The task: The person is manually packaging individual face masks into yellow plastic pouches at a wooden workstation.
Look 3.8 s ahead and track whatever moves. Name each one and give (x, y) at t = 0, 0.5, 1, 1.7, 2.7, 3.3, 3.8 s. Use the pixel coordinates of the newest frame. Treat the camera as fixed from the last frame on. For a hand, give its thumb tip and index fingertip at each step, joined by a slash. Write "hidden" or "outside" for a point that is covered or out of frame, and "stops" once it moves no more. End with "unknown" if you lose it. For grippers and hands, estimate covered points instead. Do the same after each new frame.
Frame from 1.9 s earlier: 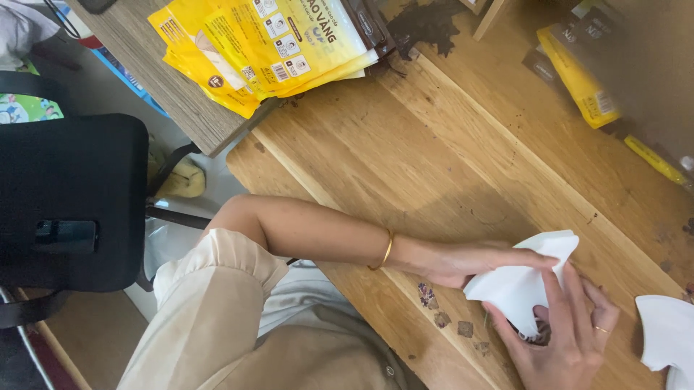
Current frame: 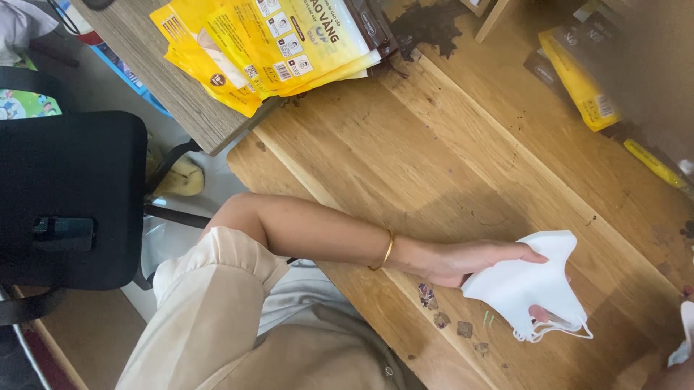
single white face mask: hidden hidden (652, 311) (675, 305) (544, 277) hidden hidden
left hand: (550, 267)/(549, 280) (554, 231)/(564, 263) (543, 234)/(567, 266) (540, 236)/(567, 264) (538, 261)/(548, 271) (540, 262)/(547, 267) (542, 268)/(545, 283)

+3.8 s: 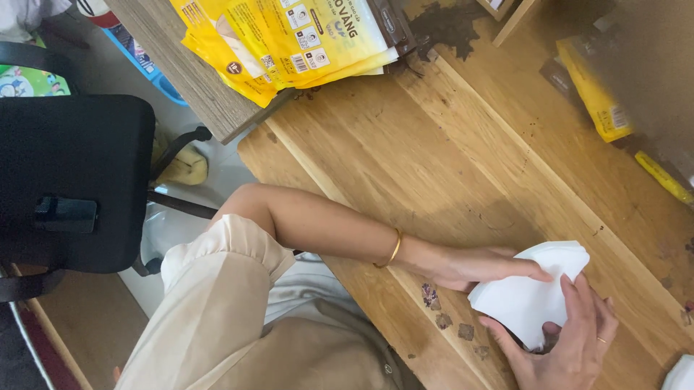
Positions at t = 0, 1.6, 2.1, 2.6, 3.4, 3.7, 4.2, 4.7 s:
stack of white face masks: (529, 295) (534, 296) (531, 296) (530, 296) (554, 299) (565, 300) (563, 287) (570, 274)
left hand: (552, 278)/(553, 293) (555, 284)/(554, 292) (552, 287)/(552, 294) (545, 279)/(551, 294) (566, 289)/(581, 299) (578, 290)/(592, 300) (576, 277)/(592, 285) (584, 252)/(606, 261)

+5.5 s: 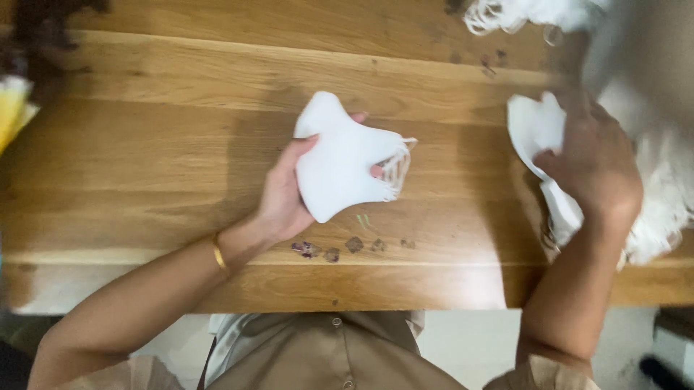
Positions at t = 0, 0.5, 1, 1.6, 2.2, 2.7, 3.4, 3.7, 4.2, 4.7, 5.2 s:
stack of white face masks: (342, 159) (343, 160) (354, 192) (361, 183) (366, 210) (351, 211) (340, 206) (338, 203) (368, 177) (394, 179) (381, 179)
single white face mask: (537, 130) (481, 142) (429, 154) (362, 177) hidden hidden hidden hidden hidden hidden hidden
left hand: (318, 137)/(365, 118) (333, 122)/(366, 123) (354, 203)/(391, 143) (365, 154)/(386, 164) (358, 189)/(409, 158) (353, 146)/(389, 176) (354, 169)/(383, 159) (363, 192)/(375, 145) (368, 177)/(367, 177) (382, 188)/(382, 145) (191, 100)/(111, 59)

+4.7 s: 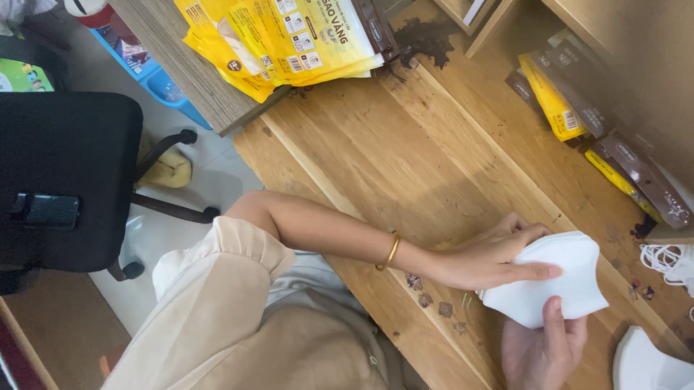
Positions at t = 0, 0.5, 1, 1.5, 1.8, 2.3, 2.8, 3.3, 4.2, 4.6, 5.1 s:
stack of white face masks: (548, 280) (518, 276) (515, 270) (554, 282) (544, 277) (541, 277) (515, 284) (549, 294) hidden hidden hidden
yellow Sao Vang pouch: (317, 35) (317, 35) (308, 44) (495, 195) (512, 195) (508, 194) (533, 194) (507, 223) (523, 256) (438, 303) (470, 290)
left hand: (555, 274)/(548, 255) (464, 135)/(458, 89) (378, 41)/(363, 34) (460, 242)/(476, 249) (493, 236)/(492, 237) (494, 237)/(491, 245) (510, 219)/(512, 225) (512, 278)/(521, 278) (538, 330)/(567, 325) (529, 312)/(506, 297) (549, 264)/(514, 263)
right hand: (556, 299)/(572, 259) (527, 281)/(533, 261) (526, 277)/(529, 260) (564, 289)/(575, 263) (556, 282)/(562, 259) (551, 280)/(557, 264) (521, 280)/(527, 267) (544, 282)/(542, 265) (550, 306)/(540, 280) (486, 321)/(478, 305) (517, 302)/(527, 286)

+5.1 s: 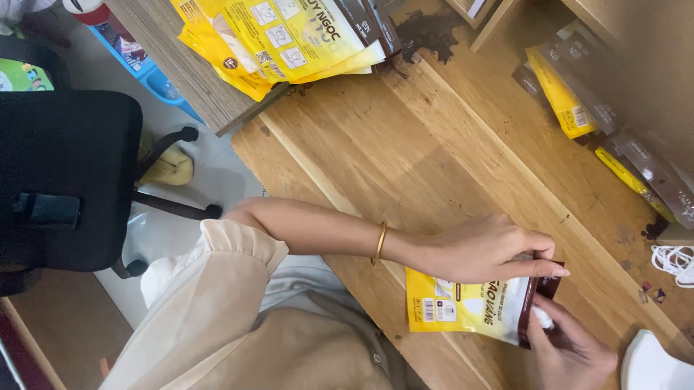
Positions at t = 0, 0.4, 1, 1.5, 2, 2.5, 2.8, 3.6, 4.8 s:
yellow Sao Vang pouch: (477, 298) (446, 304) (472, 284) (485, 287) (456, 312) (470, 302) (479, 279) (514, 285) (508, 270)
left hand: (562, 273)/(523, 270) (543, 309)/(529, 288) (554, 259)/(528, 251) (548, 251)/(531, 254) (537, 294)/(531, 292) (550, 271)/(534, 262) (559, 239)/(543, 237) (557, 271)/(536, 263) (550, 227)/(532, 227)
right hand: (525, 307)/(537, 292) (488, 329)/(479, 326) (510, 305)/(523, 298) (537, 284)/(552, 297) (523, 294)/(521, 301) (524, 296)/(523, 289) (521, 297)/(522, 311) (557, 293)/(562, 300) (560, 291)/(547, 282)

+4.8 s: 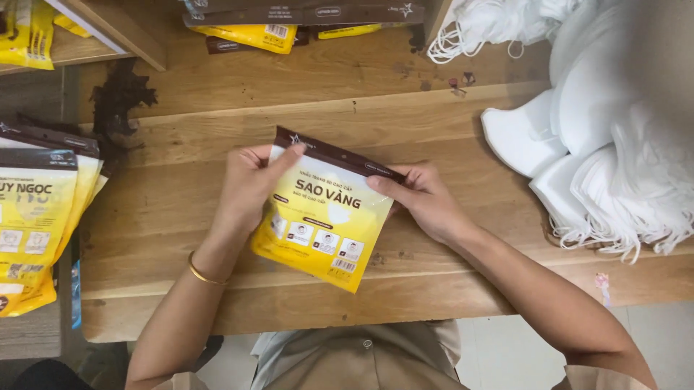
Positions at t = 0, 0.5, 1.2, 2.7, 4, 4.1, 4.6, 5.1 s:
yellow Sao Vang pouch: (323, 209) (340, 225) (324, 155) (303, 21) hidden hidden hidden hidden
small pile of white face masks: (523, 135) (523, 135) (523, 135) (523, 135) (451, 103) (449, 104) (429, 116) (429, 116)
single white face mask: hidden hidden hidden hidden (454, 97) (454, 97) (460, 95) (347, 177)
left hand: (309, 151)/(307, 161) (346, 180)/(331, 174) (300, 194)/(299, 167) outside (336, 187)/(347, 185) (337, 191)/(348, 190) (322, 177)/(337, 178) (328, 186)/(358, 181)
right hand: (366, 182)/(358, 183) (355, 189)/(357, 194) (374, 224)/(345, 201) (370, 187)/(360, 170) (432, 133)/(452, 128) (439, 126)/(453, 131) (473, 108)/(470, 105) (343, 195)/(338, 194)

